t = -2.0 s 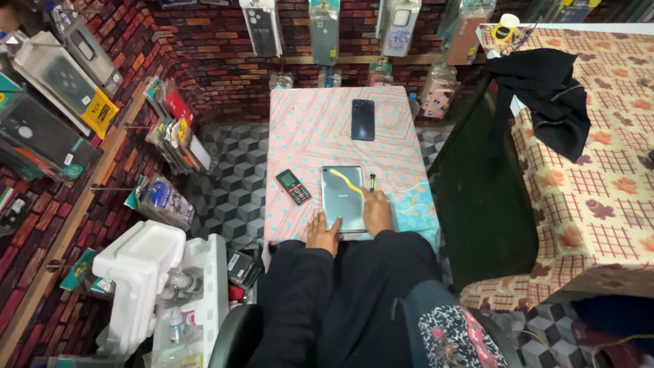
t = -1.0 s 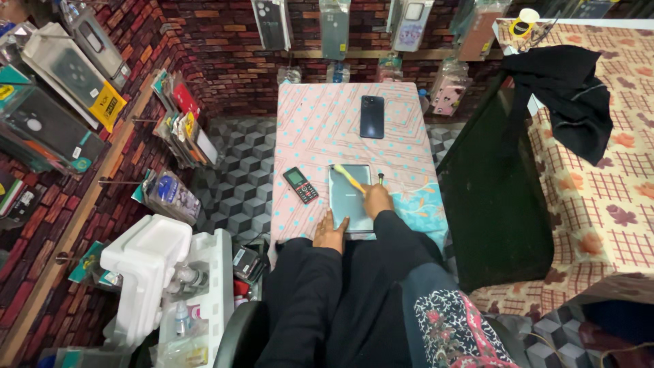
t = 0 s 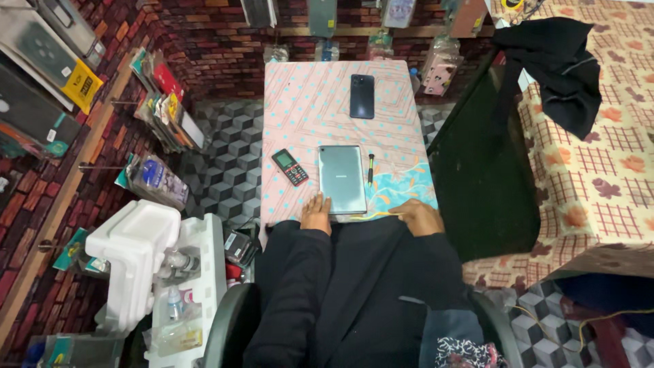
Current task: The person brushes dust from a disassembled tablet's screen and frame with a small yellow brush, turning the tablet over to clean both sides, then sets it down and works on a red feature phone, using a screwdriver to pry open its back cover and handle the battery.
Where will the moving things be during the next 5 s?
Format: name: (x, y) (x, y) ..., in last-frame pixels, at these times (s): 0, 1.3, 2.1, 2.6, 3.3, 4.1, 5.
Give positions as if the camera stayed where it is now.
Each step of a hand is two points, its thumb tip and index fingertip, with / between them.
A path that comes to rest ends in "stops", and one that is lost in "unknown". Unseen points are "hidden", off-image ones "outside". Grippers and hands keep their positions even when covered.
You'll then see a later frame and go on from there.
yellow toothbrush: (378, 215) (372, 212) (363, 208) (362, 208) (373, 207) (401, 207) (359, 172)
left hand: (328, 211)/(332, 187) (332, 208)/(326, 184) (330, 203)/(332, 181) (330, 207)/(331, 183) (328, 208)/(331, 182) (329, 212)/(331, 184) (342, 207)/(331, 182)
right hand: (400, 216)/(390, 207) (384, 214)/(382, 206) (373, 210)/(375, 205) (374, 208)/(376, 206) (385, 208)/(390, 204) (411, 207)/(415, 201) (362, 176)/(368, 182)

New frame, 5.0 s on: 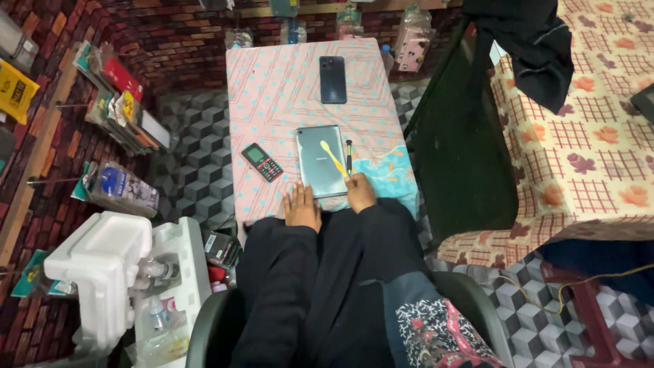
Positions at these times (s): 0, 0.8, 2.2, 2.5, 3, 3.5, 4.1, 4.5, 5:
grey tablet: (322, 160) (321, 175) (309, 188) (313, 186) (313, 184) (314, 186) (320, 184) (334, 198) (341, 197)
yellow toothbrush: (335, 160) (337, 172) (347, 172) (336, 203) (332, 222) (363, 157) (371, 164) (376, 160) (385, 178)
left hand: (322, 198)/(308, 174) (329, 213)/(309, 190) (311, 198)/(315, 198) (285, 201)/(328, 196) (288, 200)/(327, 202) (317, 203)/(320, 202) (327, 223)/(325, 215) (327, 245)/(331, 227) (335, 234)/(334, 222)
right hand: (339, 165)/(346, 170) (342, 176)/(346, 181) (350, 184)/(348, 177) (347, 212)/(343, 207) (346, 231)/(341, 222) (363, 166)/(364, 152) (364, 171)/(366, 157) (366, 174)/(366, 166) (364, 181)/(360, 178)

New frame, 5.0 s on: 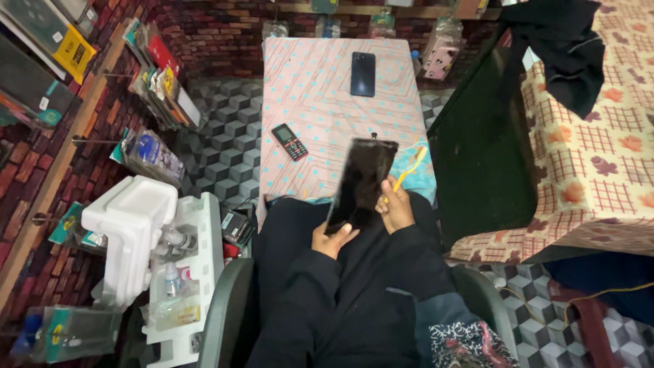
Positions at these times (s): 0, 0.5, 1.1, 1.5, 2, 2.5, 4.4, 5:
grey tablet: (362, 186) (392, 226) (363, 196) (327, 125) (295, 82) (292, 73) stops
yellow toothbrush: (406, 173) (404, 158) (395, 135) (413, 133) (405, 134) (403, 142) hidden hidden
left hand: (350, 222)/(350, 212) (350, 243)/(347, 220) (341, 219)/(348, 211) (316, 139)/(317, 139) (277, 85)/(286, 95) (275, 78)/(282, 90) (323, 178)/(309, 159) (323, 177)/(311, 158)
right hand: (385, 173)/(381, 171) (375, 194)/(361, 191) (380, 172)/(379, 159) (395, 143)/(401, 130) (393, 147)/(391, 141) (393, 157)/(388, 154) outside outside

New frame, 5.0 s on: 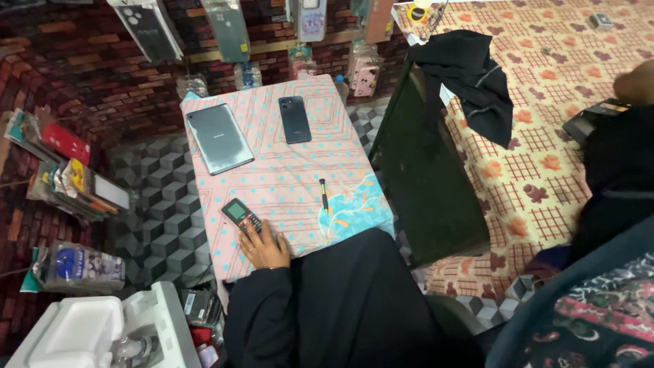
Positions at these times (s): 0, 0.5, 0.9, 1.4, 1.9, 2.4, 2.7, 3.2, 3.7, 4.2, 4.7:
red feature phone: (242, 217) (253, 222) (275, 224) (297, 224) (299, 224) (304, 227) (306, 228) (298, 229) (294, 236) (295, 249) (292, 251)
left hand: (281, 231)/(263, 215) (275, 234)/(268, 227) (290, 236)/(275, 224) (298, 244)/(289, 229) (300, 241)/(300, 231) (300, 245)/(304, 234) (301, 245)/(303, 235) (292, 240)/(298, 231) (280, 235)/(299, 235) (287, 239)/(295, 237) (286, 240)/(296, 238)
right hand: (594, 54)/(606, 50) (384, 234)/(385, 205) (292, 224)/(289, 207) (304, 221)/(303, 201) (305, 229)/(306, 206) (307, 231)/(317, 213) (309, 230)/(318, 216) (305, 232)/(313, 203) (305, 252)/(297, 223) (305, 255)/(298, 239) (302, 256)/(293, 241)

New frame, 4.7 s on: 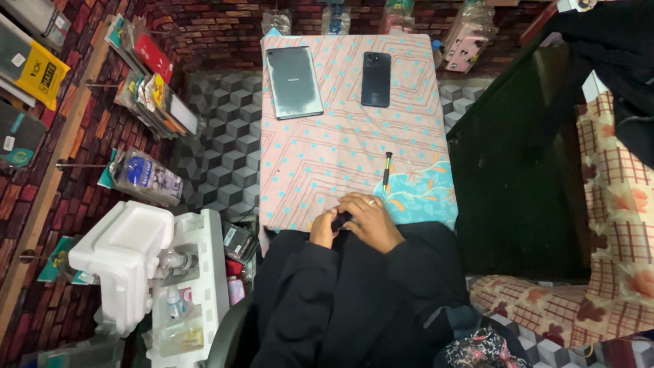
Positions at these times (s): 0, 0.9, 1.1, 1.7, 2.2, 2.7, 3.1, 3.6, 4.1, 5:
left hand: (332, 205)/(343, 206) (336, 206)/(346, 205) (333, 200)/(345, 207) (338, 203)/(337, 188) (340, 204)/(345, 192) (345, 211)/(351, 199) (347, 214)/(350, 202) (346, 217)/(350, 208) (346, 214)/(350, 206) (340, 216)/(346, 225)
right hand: (345, 226)/(340, 209) (346, 224)/(341, 206) (346, 225)/(342, 206) (350, 212)/(340, 205) (342, 223)/(357, 185) (345, 224)/(358, 202) (344, 224)/(359, 204) (344, 226)/(360, 210) (343, 227)/(355, 204) (347, 231)/(347, 214)

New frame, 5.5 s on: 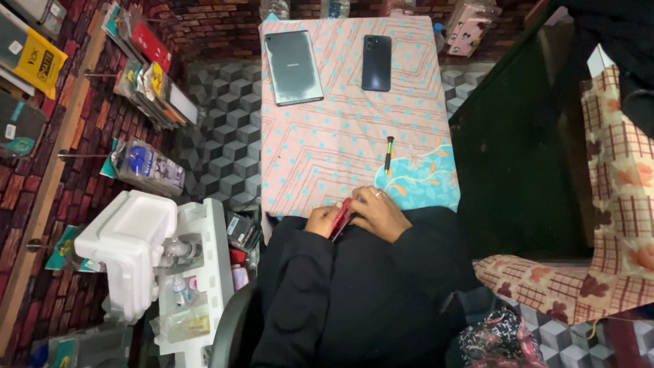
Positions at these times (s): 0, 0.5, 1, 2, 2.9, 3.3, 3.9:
red feature phone: (340, 219) (326, 206) (331, 210) (358, 162) (358, 162) (364, 167) (492, 115)
black phone back cover: hidden (363, 188) (329, 161) (329, 161) (319, 167) (324, 166) (308, 162)
left hand: (342, 201)/(345, 216) (311, 190)/(326, 190) (317, 191)/(332, 191) (332, 193)/(327, 180) (332, 196)/(327, 187) (323, 187)/(322, 183) (310, 186)/(307, 183)
right hand: (355, 223)/(352, 210) (377, 191)/(379, 182) (350, 192)/(346, 180) (371, 186)/(371, 176) (356, 193)/(360, 179) (367, 181)/(370, 176) (475, 158)/(487, 149)

